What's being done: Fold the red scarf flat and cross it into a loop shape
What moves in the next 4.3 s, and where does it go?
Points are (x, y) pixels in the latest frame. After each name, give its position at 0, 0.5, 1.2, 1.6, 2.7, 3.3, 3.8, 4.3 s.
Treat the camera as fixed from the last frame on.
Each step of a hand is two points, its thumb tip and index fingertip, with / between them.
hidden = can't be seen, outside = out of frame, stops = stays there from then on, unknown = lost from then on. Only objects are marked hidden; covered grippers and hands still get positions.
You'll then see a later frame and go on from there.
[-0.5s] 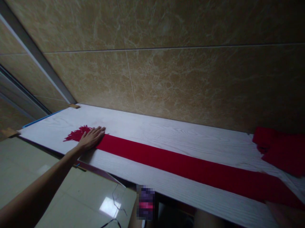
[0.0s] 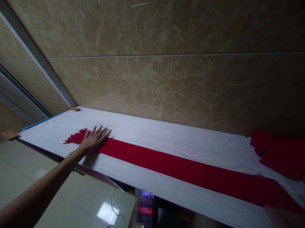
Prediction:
long red fringed scarf: (169, 165) (158, 161) (154, 159) (158, 159) (164, 160) (156, 159) (144, 157) (141, 156)
left hand: (105, 138)/(108, 131) (146, 145)/(148, 136) (197, 171)/(194, 158) (191, 161)/(191, 162) (216, 168)/(214, 166) (217, 167)/(216, 165) (232, 196)/(227, 170) (232, 201)/(229, 173)

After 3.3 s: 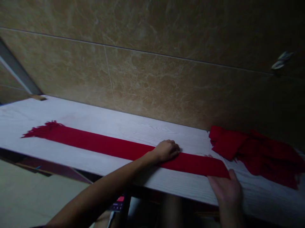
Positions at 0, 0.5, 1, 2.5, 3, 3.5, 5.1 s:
long red fringed scarf: (131, 151) (118, 148) (115, 148) (140, 153) (141, 153) (131, 151) (133, 152)
left hand: (179, 154)/(180, 152) (185, 174)/(187, 156) (185, 177)/(187, 157) (112, 144)/(117, 136) unknown
right hand: (227, 169)/(215, 157) (228, 164)/(218, 158) (222, 190)/(217, 183) (202, 169)/(199, 157) (208, 172)/(201, 165) (209, 172)/(200, 161) (208, 172)/(199, 162)

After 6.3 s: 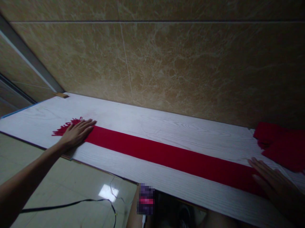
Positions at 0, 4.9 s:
right hand: (262, 185)/(249, 174) (269, 184)/(257, 167)

